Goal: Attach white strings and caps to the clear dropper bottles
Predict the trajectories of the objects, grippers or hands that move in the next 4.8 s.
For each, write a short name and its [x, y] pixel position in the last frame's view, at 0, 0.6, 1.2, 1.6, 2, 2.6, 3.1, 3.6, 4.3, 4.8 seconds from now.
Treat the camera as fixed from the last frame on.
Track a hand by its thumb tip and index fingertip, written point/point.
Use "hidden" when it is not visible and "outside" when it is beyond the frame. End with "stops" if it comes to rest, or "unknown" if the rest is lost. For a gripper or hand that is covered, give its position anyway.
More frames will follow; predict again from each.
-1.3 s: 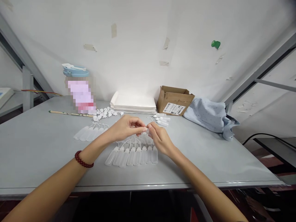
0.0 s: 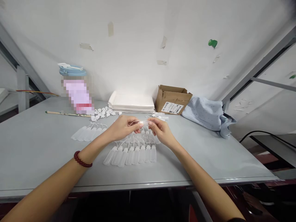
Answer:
clear dropper bottle with white cap: [145, 124] [148, 124] [146, 128] [147, 128] [163, 115] [165, 117] stops
clear dropper bottle with white string: [157, 139] [157, 139] [157, 139] [157, 139] [157, 139] [157, 139] [157, 139] [157, 139] [163, 121] [151, 122]
small white cap: [120, 113] [120, 113] [120, 113] [120, 113] [120, 114] [122, 116] [122, 115] [124, 115] [132, 115] [143, 121]
left hand: [144, 124]/[142, 129] [143, 127]/[143, 128] [144, 127]/[139, 133] [144, 129]/[140, 132] [118, 114]/[123, 113] [122, 117]/[124, 120] [121, 116]/[123, 115] [124, 117]/[126, 114] [134, 118]/[133, 116] [146, 121]/[148, 122]
right hand: [149, 122]/[147, 124] [150, 119]/[153, 128] [149, 121]/[152, 131] [149, 120]/[155, 130] [165, 113]/[163, 114] [165, 116]/[164, 113] [159, 134]/[159, 129] [158, 149]/[156, 132] [163, 126]/[162, 115] [159, 122]/[148, 119]

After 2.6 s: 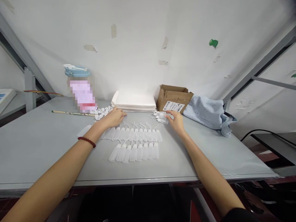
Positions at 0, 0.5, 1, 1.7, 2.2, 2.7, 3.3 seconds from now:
clear dropper bottle with white string: [159, 136] [159, 136] [160, 136] [166, 118] [155, 120] [155, 120] [153, 125]
small white cap: [125, 115] [125, 114] [127, 114] [135, 114] [147, 119] [146, 117] [148, 121]
left hand: [125, 116]/[126, 119] [123, 115]/[126, 114] [126, 115]/[129, 113] [137, 116]/[136, 114] [148, 120]/[151, 120] [146, 117]/[148, 117] [149, 123]/[151, 121]
right hand: [167, 114]/[166, 112] [161, 132]/[161, 127] [160, 146]/[158, 130] [165, 124]/[164, 114] [161, 120]/[151, 117] [161, 120]/[151, 117] [154, 122]/[152, 123]

